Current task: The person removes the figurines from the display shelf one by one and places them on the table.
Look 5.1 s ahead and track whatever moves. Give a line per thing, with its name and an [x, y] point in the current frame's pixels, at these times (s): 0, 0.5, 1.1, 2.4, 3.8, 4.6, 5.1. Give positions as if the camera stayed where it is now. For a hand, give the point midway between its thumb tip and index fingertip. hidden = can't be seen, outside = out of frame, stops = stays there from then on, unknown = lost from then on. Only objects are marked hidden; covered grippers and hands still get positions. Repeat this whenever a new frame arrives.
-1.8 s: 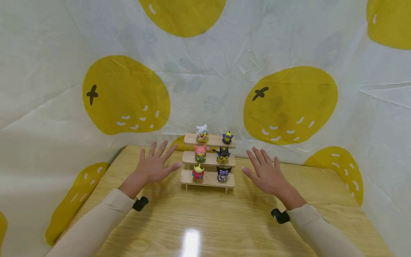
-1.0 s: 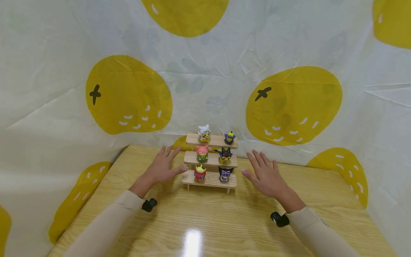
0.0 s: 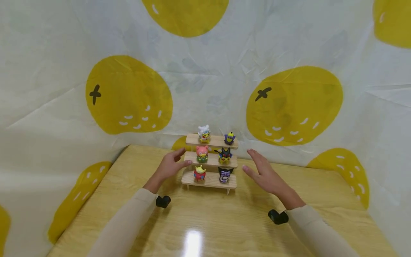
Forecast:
right hand: [250, 158] [249, 153] [246, 148] [239, 139] [232, 134] stops

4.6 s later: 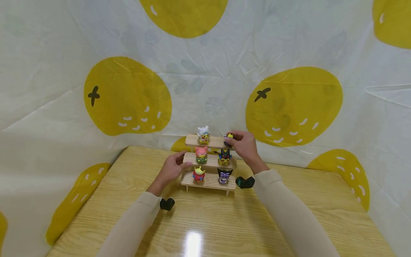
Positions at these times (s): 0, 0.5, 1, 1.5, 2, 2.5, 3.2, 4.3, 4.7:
small yellow and dark purple figurine: [229, 140] [232, 141] [235, 141] [237, 142] [241, 143] [244, 145] [247, 147] [253, 150] [255, 152]
right hand: [229, 136] [232, 137] [236, 137] [239, 138] [243, 141] [245, 143] [248, 146] [254, 149] [257, 150]

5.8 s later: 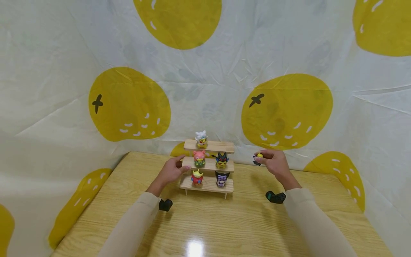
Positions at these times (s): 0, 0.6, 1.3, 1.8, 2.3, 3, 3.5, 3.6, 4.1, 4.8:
small yellow and dark purple figurine: [258, 159] [260, 162] [261, 165] [262, 169] [264, 172] [265, 174] stops
right hand: [260, 157] [262, 160] [263, 164] [264, 167] [265, 169] [267, 171] stops

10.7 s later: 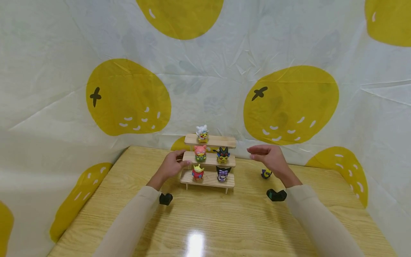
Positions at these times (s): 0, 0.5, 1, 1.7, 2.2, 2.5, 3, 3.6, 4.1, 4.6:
right hand: [254, 153] [247, 149] [242, 146] [235, 143] [231, 140] [228, 138] [223, 134] [217, 132] [211, 130] [205, 129]

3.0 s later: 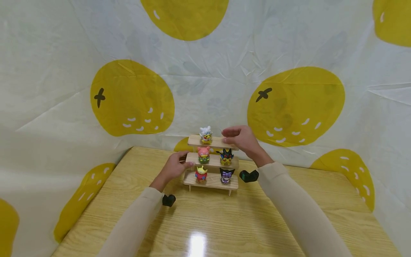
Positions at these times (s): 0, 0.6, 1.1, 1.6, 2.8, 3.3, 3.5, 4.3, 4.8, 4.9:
yellow figurine with white hat: [206, 135] [206, 135] [206, 135] [206, 135] [211, 134] [214, 134] [216, 134] [219, 135] [222, 135] [223, 135]
right hand: [226, 136] [221, 134] [214, 132] [209, 130] [212, 130] [215, 130] [217, 130] [221, 130] [224, 131] [225, 131]

